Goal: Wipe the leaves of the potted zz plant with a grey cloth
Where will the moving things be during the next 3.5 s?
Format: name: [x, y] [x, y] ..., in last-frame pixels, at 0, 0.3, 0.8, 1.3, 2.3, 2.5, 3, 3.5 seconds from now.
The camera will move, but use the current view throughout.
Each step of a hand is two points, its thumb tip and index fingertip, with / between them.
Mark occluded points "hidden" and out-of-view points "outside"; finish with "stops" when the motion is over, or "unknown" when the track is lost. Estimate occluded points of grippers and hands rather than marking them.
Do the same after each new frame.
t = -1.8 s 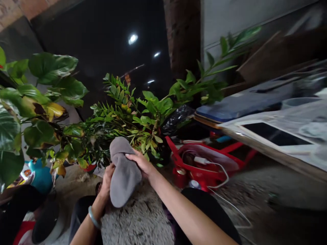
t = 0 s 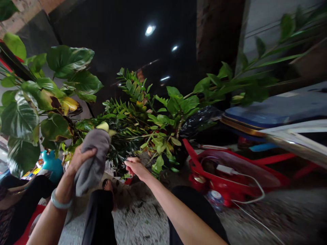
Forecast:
grey cloth with yellow underside: [93, 160] [107, 182] [109, 176] [109, 178] [107, 186] [95, 161] [109, 151] [107, 157]
left hand: [98, 151]/[95, 147] [115, 173]/[115, 167] [115, 171]/[118, 164] [115, 173]/[119, 168] [111, 174]/[111, 169] [99, 154]/[98, 149] [111, 147]/[113, 139] [108, 151]/[113, 143]

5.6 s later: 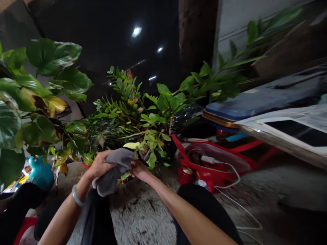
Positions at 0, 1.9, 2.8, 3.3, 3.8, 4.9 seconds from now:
grey cloth with yellow underside: [114, 169] [112, 191] [125, 141] [140, 152] [120, 148] [104, 184]
left hand: [114, 161]/[117, 154] [118, 186]/[122, 179] [129, 140]/[124, 134] [141, 148]/[136, 141] [121, 147]/[119, 140] [107, 176]/[110, 169]
right hand: [127, 167]/[130, 170] [141, 144]/[144, 145] [152, 151]/[154, 152] [150, 152]/[154, 153] [149, 152]/[151, 154] [145, 152]/[148, 153]

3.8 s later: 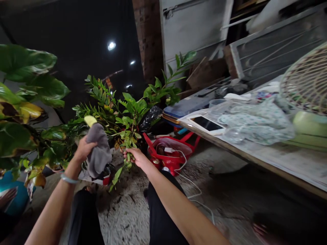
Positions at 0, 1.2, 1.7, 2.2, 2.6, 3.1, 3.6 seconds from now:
grey cloth with yellow underside: [98, 148] [85, 184] [84, 187] [95, 162] [63, 155] [63, 158] [78, 145]
left hand: [99, 147]/[97, 142] [87, 176]/[90, 170] [86, 180]/[90, 174] [99, 158]/[100, 154] [64, 152]/[60, 150] [61, 154]/[58, 151] [79, 147]/[75, 142]

